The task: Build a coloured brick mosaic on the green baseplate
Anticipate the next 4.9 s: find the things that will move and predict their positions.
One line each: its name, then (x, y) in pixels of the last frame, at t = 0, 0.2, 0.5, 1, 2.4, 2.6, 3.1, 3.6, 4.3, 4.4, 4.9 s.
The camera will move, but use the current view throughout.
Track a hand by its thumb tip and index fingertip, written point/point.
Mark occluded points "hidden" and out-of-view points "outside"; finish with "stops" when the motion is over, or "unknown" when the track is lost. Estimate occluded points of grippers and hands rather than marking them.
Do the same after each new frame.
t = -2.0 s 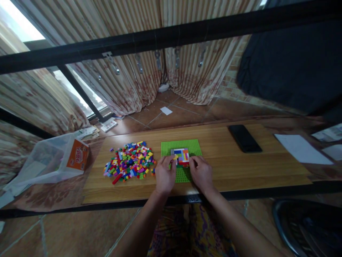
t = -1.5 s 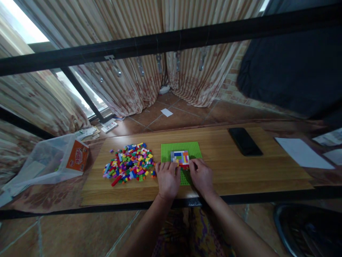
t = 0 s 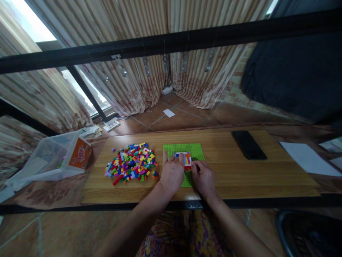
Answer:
long red brick: (118, 180) (118, 180) (118, 180) (118, 180) (116, 182) (113, 186) (178, 215) (167, 196) (152, 171) stops
left hand: (178, 166)/(182, 161) (179, 167)/(179, 157) (179, 174)/(178, 162) (180, 175)/(183, 165) (116, 186)/(118, 184) (116, 191)/(119, 188) (172, 217)/(178, 223) (138, 196)/(142, 193) (106, 175)/(110, 167) stops
right hand: (193, 164)/(190, 166) (193, 163)/(191, 166) (194, 163)/(191, 166) (194, 163)/(191, 166) (197, 168)/(196, 167) (204, 169)/(202, 168) (177, 219)/(172, 216) (171, 199)/(167, 196) (150, 163)/(150, 164) (141, 158)/(141, 159) (120, 161)/(121, 154)

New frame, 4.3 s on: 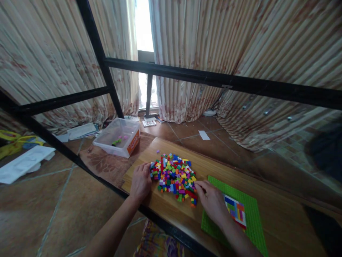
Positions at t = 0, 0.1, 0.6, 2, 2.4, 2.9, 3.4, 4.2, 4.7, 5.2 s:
light blue brick: hidden hidden hidden (191, 201) (182, 211) (174, 219) (182, 214) (237, 224) (230, 218) (229, 216)
left hand: (149, 170)/(152, 164) (148, 171)/(152, 165) (147, 172)/(151, 163) (196, 211)/(187, 208) (187, 224)/(182, 221) (177, 230)/(172, 228) (182, 219)/(176, 216) (219, 219)/(217, 211) (222, 211)/(217, 202) (220, 210)/(215, 203)
right hand: (195, 184)/(191, 184) (189, 174)/(185, 174) (162, 164)/(163, 157) (193, 199)/(192, 195) (186, 213)/(184, 206) (192, 194)/(186, 191) (195, 192)/(188, 187) (247, 230)/(240, 226) (240, 222)/(236, 220) (236, 221)/(236, 220)

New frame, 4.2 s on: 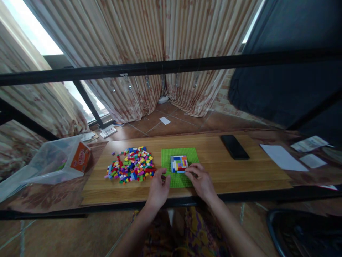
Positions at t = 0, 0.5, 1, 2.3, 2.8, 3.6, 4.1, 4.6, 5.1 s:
small dark brick: hidden hidden hidden hidden (123, 186) (154, 204) (188, 173) (187, 170) hidden
left hand: (169, 176)/(168, 172) (173, 170)/(171, 167) (174, 170)/(171, 168) (120, 195)/(122, 189) (122, 191)/(124, 184) (154, 206)/(157, 206) (173, 186)/(175, 181) (172, 171)/(172, 167) (184, 169)/(171, 161)
right hand: (186, 172)/(184, 172) (184, 170)/(182, 170) (183, 171)/(184, 170) (161, 193)/(158, 193) (157, 195)/(155, 196) (155, 203)/(153, 200) (190, 179)/(187, 178) (188, 170)/(186, 170) (188, 170)/(188, 169)

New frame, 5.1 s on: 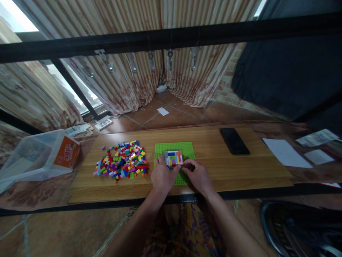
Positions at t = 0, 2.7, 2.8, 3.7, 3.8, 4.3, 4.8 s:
left hand: (178, 165)/(164, 157) (170, 188)/(170, 177) (170, 191)/(170, 179) (133, 194)/(136, 186) (133, 195)/(136, 188) (136, 196)/(138, 192) (136, 196)/(139, 193)

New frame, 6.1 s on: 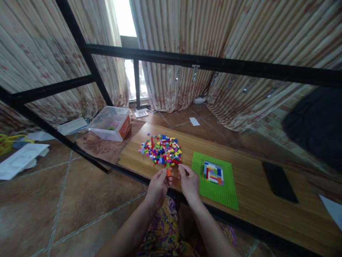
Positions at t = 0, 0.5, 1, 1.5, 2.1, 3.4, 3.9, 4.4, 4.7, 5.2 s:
long red brick: (177, 161) (179, 161) (180, 160) (179, 160) (219, 162) (207, 169) (206, 165) stops
orange brick: (169, 173) (163, 172) (163, 169) (169, 170) (168, 165) (170, 170) stops
left hand: (169, 169)/(171, 170) (163, 169)/(165, 170) (168, 170)/(167, 169) (172, 172)/(171, 170) (172, 168)/(170, 163) (202, 172)/(206, 164) (202, 173)/(207, 164) (204, 175)/(207, 165) (205, 178)/(207, 165) (204, 181)/(206, 165)
right hand: (180, 166)/(176, 166) (173, 164)/(172, 159) (185, 165)/(183, 160) (182, 163)/(181, 164) (226, 165)/(222, 166) (208, 164)/(207, 158) (205, 170)/(205, 161) stops

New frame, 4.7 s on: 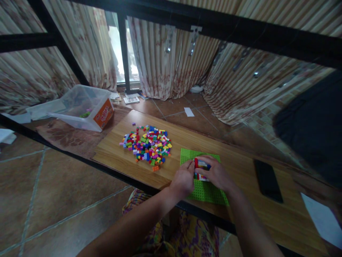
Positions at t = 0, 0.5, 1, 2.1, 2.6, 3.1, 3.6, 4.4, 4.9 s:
long red brick: (196, 164) (195, 164) (193, 157) stops
lime green brick: hidden hidden hidden (153, 162) (176, 160) (207, 162) (198, 154) stops
left hand: (193, 177)/(197, 163) (193, 180)/(196, 163) (163, 189)/(169, 181) (127, 148)/(129, 138) (128, 148)/(131, 141) stops
right hand: (196, 168)/(195, 160) (195, 168)/(194, 160) (197, 178)/(201, 160) (153, 165)/(152, 160) (174, 163)/(176, 160) (205, 164)/(207, 162) (202, 155)/(197, 153) (200, 155)/(197, 146) (198, 155)/(194, 148)

